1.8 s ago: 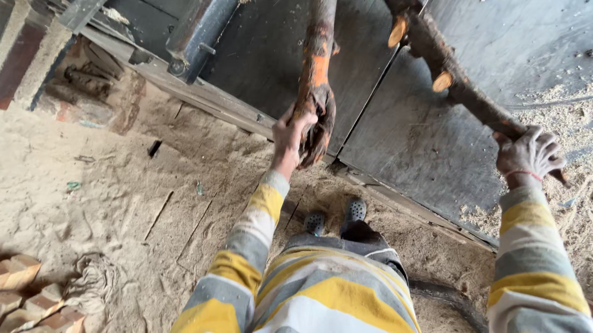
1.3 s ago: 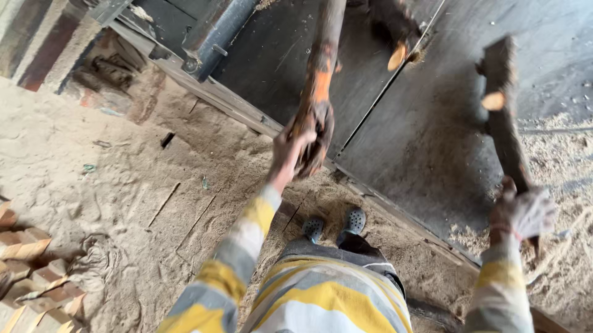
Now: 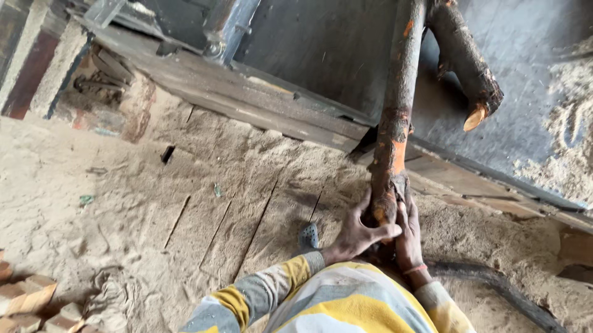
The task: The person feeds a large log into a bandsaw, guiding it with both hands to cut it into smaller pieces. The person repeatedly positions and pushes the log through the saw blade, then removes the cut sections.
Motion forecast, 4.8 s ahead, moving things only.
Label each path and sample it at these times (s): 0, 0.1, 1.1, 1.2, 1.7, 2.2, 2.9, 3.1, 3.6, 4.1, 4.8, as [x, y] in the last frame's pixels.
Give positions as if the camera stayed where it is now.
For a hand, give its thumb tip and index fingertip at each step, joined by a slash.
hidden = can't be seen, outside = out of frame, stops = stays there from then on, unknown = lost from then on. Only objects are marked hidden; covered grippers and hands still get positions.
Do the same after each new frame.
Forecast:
forked branch with orange patches: [398, 106] [404, 106] [424, 45] [426, 55] [455, 72] [470, 56] [478, 39] [476, 44] [473, 9] [473, 9] hidden
left hand: [398, 233]/[387, 196] [404, 233]/[391, 191] [403, 140]/[401, 141] [395, 147]/[403, 159] [426, 167]/[438, 180] [443, 145]/[430, 149] [432, 111]/[427, 87] [423, 136]/[417, 113] [445, 94]/[431, 69] [408, 289]/[420, 285] [383, 275]/[384, 258]
right hand: [403, 205]/[404, 191] [410, 204]/[406, 193] [407, 134]/[437, 120] [406, 145]/[443, 114] [446, 158]/[482, 131] [457, 122]/[494, 94] [457, 88]/[487, 68] [449, 115]/[480, 96] [459, 173]/[473, 166] [386, 327]/[385, 325] [432, 326]/[428, 321]

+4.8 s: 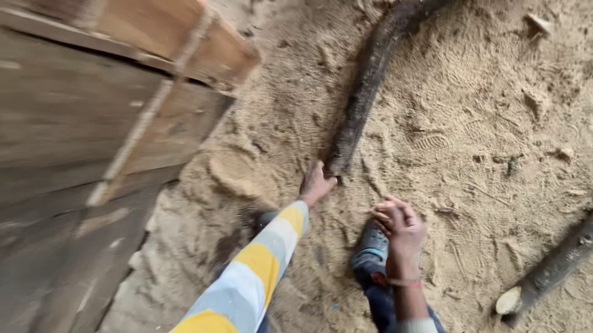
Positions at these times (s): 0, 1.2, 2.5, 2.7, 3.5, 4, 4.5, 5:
bent dark branch: [387, 37] [426, 124] outside outside outside outside outside outside
left hand: [335, 178]/[318, 160] outside outside outside outside outside outside outside
right hand: [391, 206]/[386, 197] [372, 216]/[357, 234] outside outside outside outside outside outside

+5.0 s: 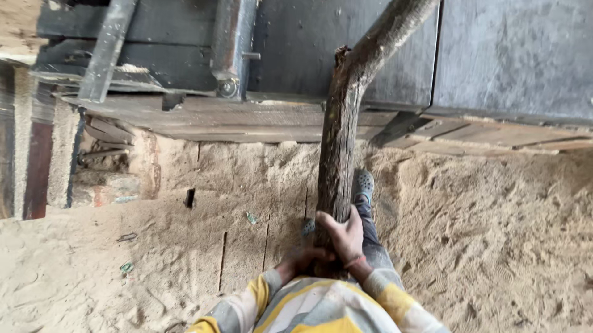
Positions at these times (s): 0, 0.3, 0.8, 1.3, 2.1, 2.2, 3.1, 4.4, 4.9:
bent dark branch: [350, 79] [385, 89] [433, 36] [424, 16] outside outside outside hidden hidden
left hand: [333, 257]/[341, 235] [341, 263]/[346, 231] [388, 192]/[387, 175] [393, 163]/[388, 145] [374, 53]/[407, 59] [367, 52]/[400, 68] [476, 132]/[478, 142] outside outside
right hand: [322, 213]/[333, 203] [340, 220]/[345, 210] [375, 153]/[412, 124] [379, 126]/[414, 98] [396, 47]/[411, 32] [394, 67]/[406, 53] [519, 181]/[511, 175] outside outside

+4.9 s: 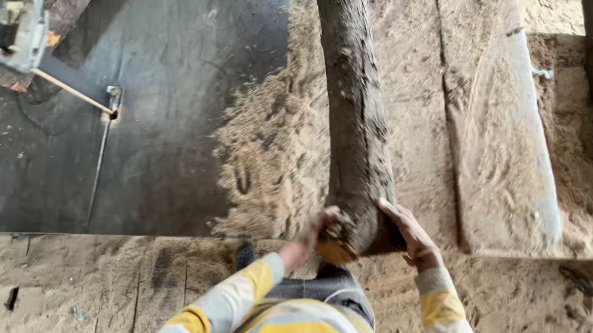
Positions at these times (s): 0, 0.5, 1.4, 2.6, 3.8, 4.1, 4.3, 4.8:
large thick log with cracked bark: [355, 106] [266, 143] [190, 228] outside outside outside outside outside
left hand: [319, 216]/[333, 208] [214, 239]/[241, 233] outside outside outside outside outside outside
right hand: [383, 202]/[372, 206] [267, 234]/[267, 243] outside outside outside outside outside outside

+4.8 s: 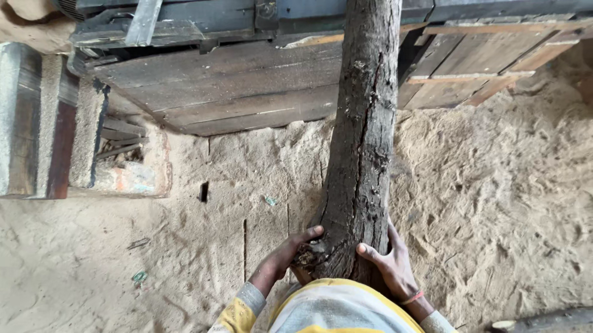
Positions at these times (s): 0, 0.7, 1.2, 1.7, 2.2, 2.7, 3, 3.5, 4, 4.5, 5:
large thick log with cracked bark: [367, 106] [374, 87] [370, 72] [360, 119] [370, 147] [396, 93] [395, 78] [379, 79] [380, 70] [380, 60] [384, 40]
left hand: [317, 230]/[323, 247] [320, 214]/[316, 224] [321, 189]/[328, 199] [322, 254]/[325, 276] [309, 295]/[293, 310] [322, 213]/[306, 226] [312, 191]/[310, 211] [287, 181]/[279, 184] [289, 168]/[289, 185] [293, 154]/[290, 172] [302, 129]/[303, 154]
right hand: [360, 248]/[379, 213] [361, 230]/[384, 200] [395, 180]/[380, 186] [383, 239]/[365, 238] [375, 270]/[361, 256] [388, 218]/[365, 208] [380, 205]/[355, 201] [355, 196]/[339, 195] [357, 188]/[338, 188] [359, 172]/[355, 171] [370, 151]/[367, 152]

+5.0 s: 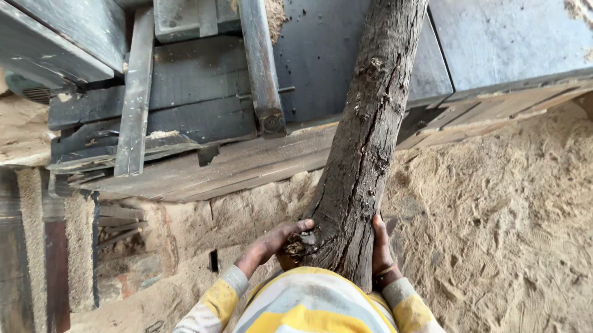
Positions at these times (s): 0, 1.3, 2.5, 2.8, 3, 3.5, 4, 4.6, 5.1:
large thick log with cracked bark: [377, 100] [405, 75] [464, 63] [457, 50] [464, 34] [464, 5] outside outside [485, 72]
left hand: [309, 221]/[312, 235] [446, 188]/[432, 193] [566, 169]/[527, 171] [550, 151]/[522, 166] [560, 135]/[540, 157] [557, 91]/[540, 118] [547, 51]/[528, 77] [527, 59]/[513, 92] [532, 192]/[513, 207]
right hand: [382, 218]/[375, 210] [488, 171]/[470, 178] [574, 132]/[546, 141] [567, 120]/[535, 129] [562, 102]/[536, 114] [567, 78]/[544, 71] [562, 37]/[544, 54] [546, 43]/[519, 53] [558, 162]/[530, 175]

